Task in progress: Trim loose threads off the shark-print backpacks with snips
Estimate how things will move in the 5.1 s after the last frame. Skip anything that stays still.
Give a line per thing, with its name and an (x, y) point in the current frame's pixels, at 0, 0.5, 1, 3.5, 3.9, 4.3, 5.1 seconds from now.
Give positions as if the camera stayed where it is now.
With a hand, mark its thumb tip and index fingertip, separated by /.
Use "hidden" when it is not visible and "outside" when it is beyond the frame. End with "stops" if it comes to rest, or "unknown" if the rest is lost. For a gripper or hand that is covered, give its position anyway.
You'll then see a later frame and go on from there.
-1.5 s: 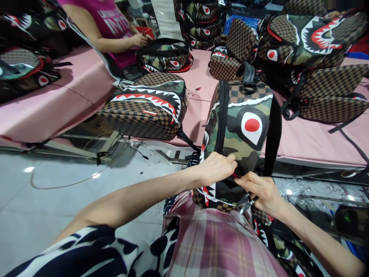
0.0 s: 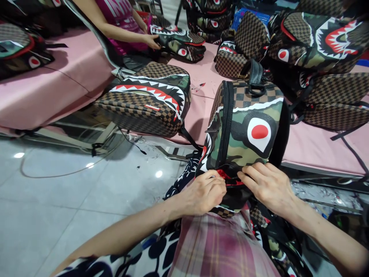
camo and checkered shark-print backpack: (245, 145) (238, 147) (233, 146) (224, 146) (230, 146) (229, 148) (218, 151)
left hand: (222, 193)/(225, 197) (222, 171)/(220, 176) unknown
right hand: (246, 177)/(241, 176) (243, 178)/(242, 182) (241, 174)/(241, 180) (234, 166)/(234, 174) (243, 169)/(238, 175) (242, 182)/(233, 176) (235, 189)/(224, 183)

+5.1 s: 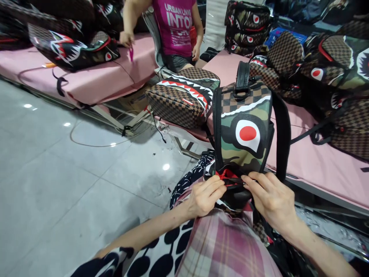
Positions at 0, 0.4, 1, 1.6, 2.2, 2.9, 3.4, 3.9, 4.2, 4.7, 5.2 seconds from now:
camo and checkered shark-print backpack: (242, 148) (240, 148) (241, 147) (237, 142) (234, 139) (231, 141) (241, 143) (247, 145) (267, 149) (271, 152) (271, 156)
small black thread snips: hidden hidden hidden hidden hidden hidden hidden (277, 165) (288, 171) (291, 188) (285, 200)
left hand: (219, 192)/(228, 189) (214, 176)/(219, 179) (216, 189)/(224, 194) (215, 193)/(223, 196) (211, 187)/(218, 189) (210, 190)/(217, 192) (161, 152)/(160, 158) (235, 174)/(238, 174) (253, 187)/(254, 191) (266, 198)/(258, 195) (270, 182)/(267, 185)
right hand: (252, 185)/(243, 177) (256, 189)/(245, 181) (257, 192)/(245, 185) (240, 183)/(232, 177) (225, 179)/(222, 179) (227, 176)/(225, 178) (246, 164)/(237, 156) (269, 167)/(269, 158) (285, 174)/(284, 166) (291, 189)/(286, 179) (294, 193)/(287, 196)

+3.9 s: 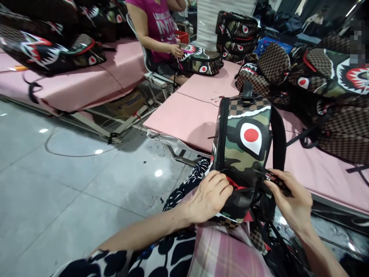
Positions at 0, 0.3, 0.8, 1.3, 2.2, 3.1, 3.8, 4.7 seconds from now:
camo and checkered shark-print backpack: (242, 158) (262, 161) (266, 164) (266, 167) (266, 167) (267, 166) (272, 164) (313, 120)
small black thread snips: (274, 180) (284, 185) (288, 202) (282, 215) (286, 206) (283, 206) (295, 176) outside
left hand: (231, 190)/(234, 189) (250, 204)/(251, 207) (264, 215)/(256, 211) (267, 196)/(264, 198) (257, 189)/(254, 190) (239, 160)/(234, 167) (251, 160)/(256, 143) (296, 147)/(328, 113)
right hand: (265, 181)/(265, 172) (282, 187)/(280, 179) (288, 203)/(282, 193) (291, 207)/(284, 210) (292, 205)/(281, 199) (289, 202)/(280, 194) (304, 171)/(304, 164) (356, 152)/(324, 149)

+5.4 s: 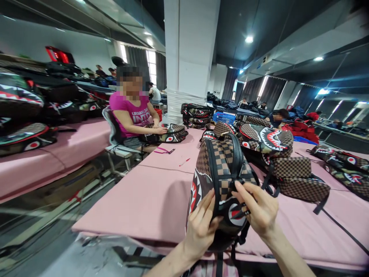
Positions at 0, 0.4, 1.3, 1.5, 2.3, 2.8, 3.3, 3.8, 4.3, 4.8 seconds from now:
camo and checkered shark-print backpack: (222, 194) (221, 194) (216, 202) (219, 201) (220, 198) (221, 200) (222, 200) (220, 205) (228, 204) (231, 200)
small black thread snips: (242, 210) (246, 177) (266, 177) (266, 176) (256, 158) (258, 153) (227, 141) hidden hidden hidden
left hand: (216, 215)/(217, 198) (217, 215)/(219, 199) (182, 164)/(184, 155) (239, 192)/(236, 168) (240, 176)/(236, 163) (241, 178)/(233, 156) (243, 203)/(233, 180) (238, 209)/(222, 198) (232, 197)/(207, 189) (223, 166)/(223, 167)
right hand: (242, 196)/(236, 187) (241, 175)/(248, 172) (257, 172)/(257, 178) (255, 170)/(255, 175) (256, 158)/(256, 159) (247, 148)/(249, 160) (215, 145)/(220, 152) (211, 146)/(221, 151) (218, 147)/(225, 154) (225, 143)/(233, 149)

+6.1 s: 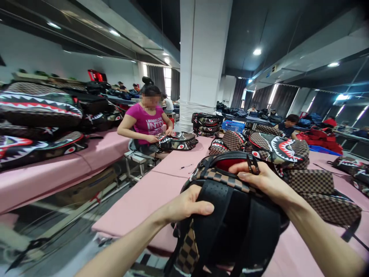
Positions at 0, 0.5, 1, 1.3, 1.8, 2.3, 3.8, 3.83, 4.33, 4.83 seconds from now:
camo and checkered shark-print backpack: (231, 215) (221, 209) (221, 223) (223, 230) (233, 224) (237, 224) (237, 247) (236, 246) (232, 247) (225, 223)
small black thread snips: (253, 165) (292, 170) (266, 218) (259, 234) (266, 255) (280, 205) (297, 243) (291, 231) (296, 234) hidden
left hand: (216, 210)/(222, 206) (211, 187)/(212, 185) (210, 196)/(212, 197) (202, 183)/(189, 193) (264, 188)/(261, 191) (267, 183)/(258, 183) (247, 199)/(252, 196) (247, 199)/(253, 196) (251, 202)/(257, 199) (175, 187)/(183, 173)
right hand: (238, 176)/(232, 173) (269, 169)/(263, 169) (244, 218)/(251, 225) (244, 226)/(260, 240) (261, 243)/(258, 249) (276, 205)/(271, 200) (278, 237)/(273, 224) (277, 231)/(273, 216) (279, 233)/(276, 220) (273, 214)/(274, 203)

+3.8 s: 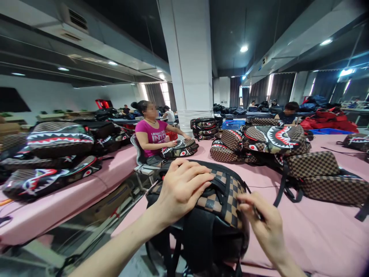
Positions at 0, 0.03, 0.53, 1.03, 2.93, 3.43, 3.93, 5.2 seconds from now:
camo and checkered shark-print backpack: (201, 219) (201, 219) (197, 220) (208, 209) hidden (210, 276) (207, 227) (216, 241)
small black thread snips: (257, 212) (254, 204) (256, 205) hidden hidden outside hidden (274, 242)
left hand: (208, 181)/(214, 178) (208, 181)/(214, 179) (210, 182)/(217, 180) (157, 183)/(167, 172) unknown
right hand: (242, 210)/(238, 200) (243, 206)/(240, 195) (242, 206)/(241, 196) (253, 196)/(255, 187) unknown

